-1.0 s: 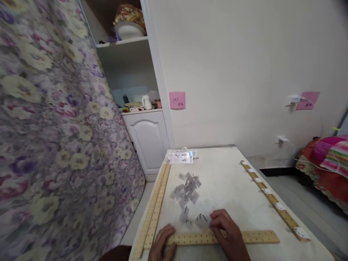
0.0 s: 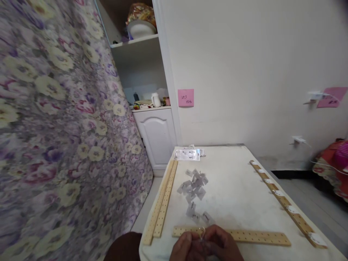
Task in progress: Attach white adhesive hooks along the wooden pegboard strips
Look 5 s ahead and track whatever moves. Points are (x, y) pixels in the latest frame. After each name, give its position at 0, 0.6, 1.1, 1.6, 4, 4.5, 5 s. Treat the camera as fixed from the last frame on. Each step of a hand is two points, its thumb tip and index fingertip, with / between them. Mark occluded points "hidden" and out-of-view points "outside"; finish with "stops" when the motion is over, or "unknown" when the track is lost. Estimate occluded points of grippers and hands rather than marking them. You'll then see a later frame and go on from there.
clear square adhesive hook: (202, 239) (202, 249) (200, 251) (184, 240) (177, 224) hidden hidden
left hand: (191, 231)/(198, 238) (201, 244)/(200, 236) unknown
right hand: (207, 246)/(208, 243) (204, 242)/(204, 241) (201, 240)/(205, 242) (191, 232)/(185, 229) (180, 226)/(180, 214) (238, 202)/(232, 201) (286, 166)/(281, 167)

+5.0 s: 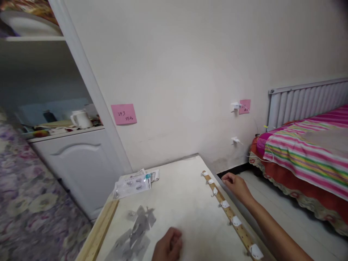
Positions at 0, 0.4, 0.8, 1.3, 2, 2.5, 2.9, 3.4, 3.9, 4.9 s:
right hand: (226, 182)/(223, 183) (220, 187)/(214, 184) (220, 189)/(214, 185) (222, 190)/(218, 189) (221, 189)/(218, 188) (217, 187)/(218, 188) (217, 187)/(218, 188) (217, 188)/(218, 187) (219, 184)/(219, 187) (235, 209)/(237, 207)

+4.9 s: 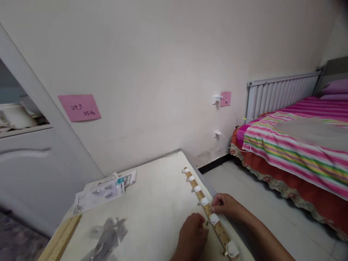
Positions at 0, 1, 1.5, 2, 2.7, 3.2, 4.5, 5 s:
left hand: (201, 232)/(204, 225) (208, 225)/(209, 229) (209, 225)/(209, 228) (209, 227)/(209, 229) (182, 197)/(183, 194) (185, 182)/(186, 184) stops
right hand: (213, 211)/(215, 208) (214, 220)/(216, 211) (214, 219)/(215, 211) (214, 219)/(214, 210) (206, 184)/(206, 185) (193, 176)/(194, 176) unknown

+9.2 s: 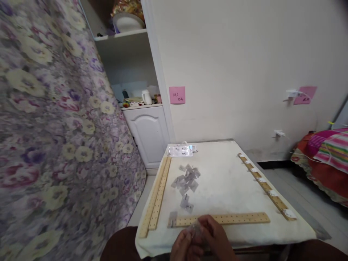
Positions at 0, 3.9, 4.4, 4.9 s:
clear square adhesive hook: (195, 232) (187, 225) (185, 222) (187, 224)
left hand: (193, 231)/(194, 233) (187, 226)/(190, 235) unknown
right hand: (202, 229)/(199, 223) (192, 221)/(186, 217) (191, 221)/(185, 218) (192, 220)/(187, 220)

